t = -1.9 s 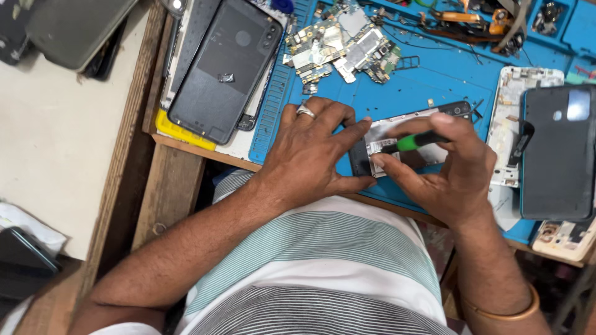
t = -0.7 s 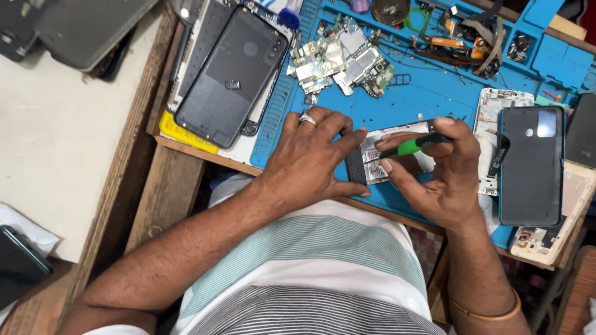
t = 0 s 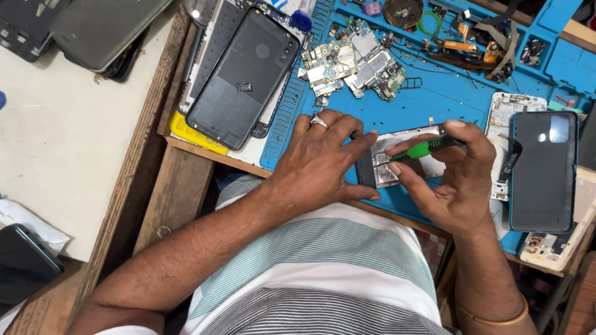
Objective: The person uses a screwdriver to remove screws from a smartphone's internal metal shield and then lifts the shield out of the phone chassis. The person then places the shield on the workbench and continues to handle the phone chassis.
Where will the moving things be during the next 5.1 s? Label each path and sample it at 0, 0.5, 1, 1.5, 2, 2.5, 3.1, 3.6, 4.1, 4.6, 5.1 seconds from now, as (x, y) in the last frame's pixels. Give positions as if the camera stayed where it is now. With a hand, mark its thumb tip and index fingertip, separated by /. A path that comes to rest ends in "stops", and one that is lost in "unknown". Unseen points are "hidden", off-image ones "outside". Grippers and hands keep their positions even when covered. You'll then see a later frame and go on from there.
green and black screwdriver: (419, 150) (425, 144) (420, 148) (437, 144) (426, 146) (462, 124) (468, 127) (452, 141) (441, 148) (465, 135) (436, 150)
opened black smartphone chassis: (410, 154) (413, 154) (413, 155) (414, 155) (413, 154) (414, 156) (419, 158) (422, 154) (415, 155) stops
left hand: (372, 203)/(371, 139) (375, 207)/(372, 139) (376, 207)/(372, 140) (377, 208)/(371, 140) (377, 208)/(371, 140) (377, 205)/(382, 144) (382, 169)/(376, 136) (382, 196)/(379, 135) (380, 197)/(377, 139) (381, 195)/(384, 136) (381, 192)/(391, 129)
right hand: (393, 169)/(444, 128) (395, 162)/(460, 113) (397, 164)/(456, 123) (407, 158)/(484, 113) (397, 161)/(466, 117) (430, 140)/(514, 92) (433, 139)/(523, 93) (419, 154)/(506, 107) (412, 158)/(488, 120) (436, 145)/(520, 97) (401, 159)/(418, 131)

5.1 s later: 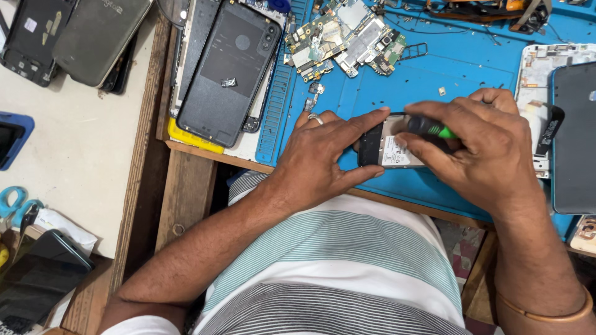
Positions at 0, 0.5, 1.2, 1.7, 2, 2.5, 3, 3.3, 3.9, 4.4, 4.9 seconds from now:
green and black screwdriver: (436, 130) (426, 127) (515, 96) (484, 110) (464, 123) (514, 90) (555, 81) (548, 76) (495, 98) (508, 104) (519, 97)
opened black smartphone chassis: (417, 140) (414, 148) (426, 147) (429, 148) (416, 158) (416, 158) (416, 140) (417, 141) (413, 144) (411, 143) (407, 145)
silver metal shield with white label: (410, 142) (406, 153) (420, 149) (421, 149) (407, 160) (406, 160) (405, 142) (407, 141) (408, 144) (407, 145) (402, 146)
left hand: (381, 179)/(384, 112) (376, 183)/(383, 114) (373, 189)/(372, 126) (373, 189)/(375, 121) (361, 202)/(385, 118) (391, 171)/(393, 134) (394, 184)/(390, 118) (394, 186)/(391, 119) (391, 186)/(392, 121) (387, 182)/(397, 121) (387, 186)/(390, 121)
right hand: (399, 144)/(414, 112) (397, 154)/(420, 120) (484, 96)/(477, 83) (464, 124)/(466, 97) (439, 144)/(451, 123) (490, 90)/(482, 86) (532, 80)/(521, 67) (525, 86)/(578, 39) (461, 115)/(555, 56) (475, 119)/(588, 69) (482, 113)/outside

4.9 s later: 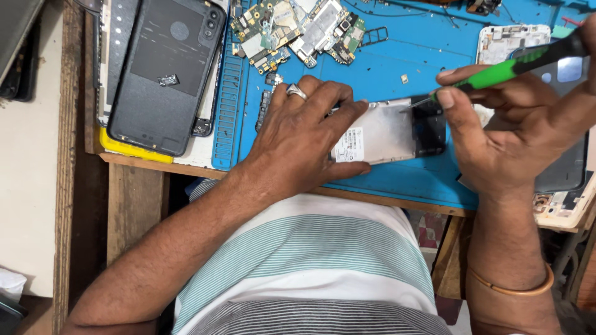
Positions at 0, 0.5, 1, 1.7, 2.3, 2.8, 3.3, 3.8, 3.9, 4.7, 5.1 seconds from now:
green and black screwdriver: (491, 76) (459, 80) (457, 81) (444, 81) (451, 73) (442, 79) (456, 70) (467, 69) (474, 70) (451, 82) (479, 64)
opened black smartphone chassis: (380, 132) (381, 140) (380, 140) (385, 139) stops
right hand: (453, 94)/(572, 49) (430, 97)/(530, 46) (426, 97)/(524, 48) (408, 98)/(496, 44) (409, 94)/(510, 29) (413, 101)/(492, 33) (410, 103)/(512, 24) (427, 92)/(535, 21) (433, 93)/(543, 23) (419, 101)/(505, 39) (442, 89)/(551, 22)

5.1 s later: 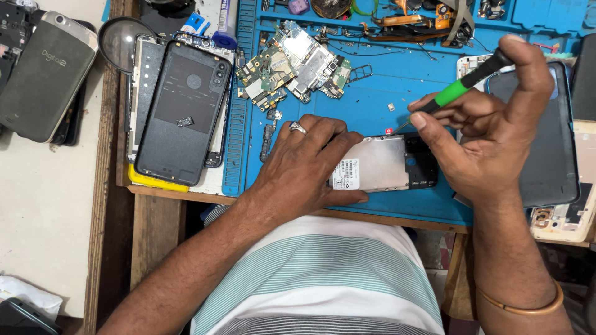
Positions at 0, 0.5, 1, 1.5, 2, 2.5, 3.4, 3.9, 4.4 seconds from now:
green and black screwdriver: (450, 93) (439, 96) (422, 106) (422, 110) (425, 112) (427, 110) (424, 110) (425, 104) (420, 107)
right hand: (423, 114)/(502, 57) (412, 114)/(489, 58) (400, 125)/(458, 70) (395, 125)/(461, 76) (395, 131)/(464, 79) (399, 129)/(468, 81) (403, 123)/(467, 73) (398, 126)/(462, 72) (391, 129)/(466, 76)

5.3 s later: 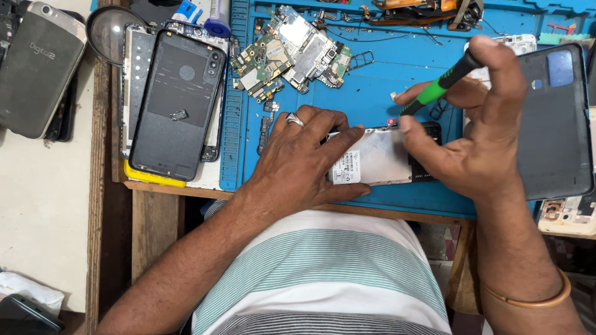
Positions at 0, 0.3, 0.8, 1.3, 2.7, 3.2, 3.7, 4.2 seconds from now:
green and black screwdriver: (431, 92) (449, 82) (478, 78) (440, 85) (419, 95) (428, 98) (536, 47) (557, 40)
opened black smartphone chassis: (379, 156) (380, 154) (381, 154) (375, 153) (372, 151) (372, 147) (373, 86) (366, 86)
silver metal shield with white label: (372, 157) (372, 157) (372, 157) (372, 157) (368, 152) (371, 154) (377, 80) (378, 74)
left hand: (364, 199)/(358, 136) (365, 196)/(358, 133) (365, 198)/(356, 131) (361, 200)/(357, 130) (343, 144)/(348, 127) (354, 156)/(348, 113) (342, 125)/(356, 117) (345, 127)/(360, 121)
right hand: (399, 115)/(478, 48) (416, 109)/(510, 43) (446, 102)/(552, 45) (438, 113)/(406, 87) (396, 136)/(400, 111) (408, 148)/(410, 128) (468, 92)/(480, 77) (490, 85)/(497, 76)

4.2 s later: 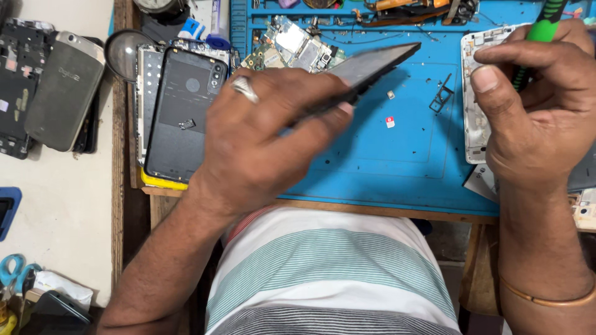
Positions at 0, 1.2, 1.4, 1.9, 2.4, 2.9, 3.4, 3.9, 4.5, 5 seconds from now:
green and black screwdriver: (540, 33) (376, 93) (303, 124) (390, 98) (407, 88) (398, 76) (381, 97) (323, 115) (384, 109) (495, 95)
opened black smartphone chassis: (345, 86) (147, 64) (151, 65) (160, 71) (159, 64) (144, 68) (144, 69) (143, 62) (147, 63) (167, 68)
silver metal shield with white label: (349, 73) (145, 67) (148, 66) (157, 73) (155, 66) (139, 70) (139, 72) (139, 65) (143, 67) (163, 72)
left hand: (329, 125)/(340, 118) (100, 68)/(77, 89) (104, 69)/(87, 86) (120, 67)/(105, 82) (119, 63)/(98, 84) (102, 67)/(85, 84) (106, 66)/(91, 76) (108, 68)/(85, 70) (113, 70)/(88, 71) (131, 69)/(107, 70)
right hand: (478, 81)/(486, 71) (373, 99)/(360, 70) (308, 135)/(288, 113) (404, 91)/(384, 65) (423, 78)/(398, 64) (418, 51)/(393, 38) (406, 76)/(387, 51) (300, 171)/(305, 113) (361, 169)/(363, 115) (477, 134)/(469, 111)

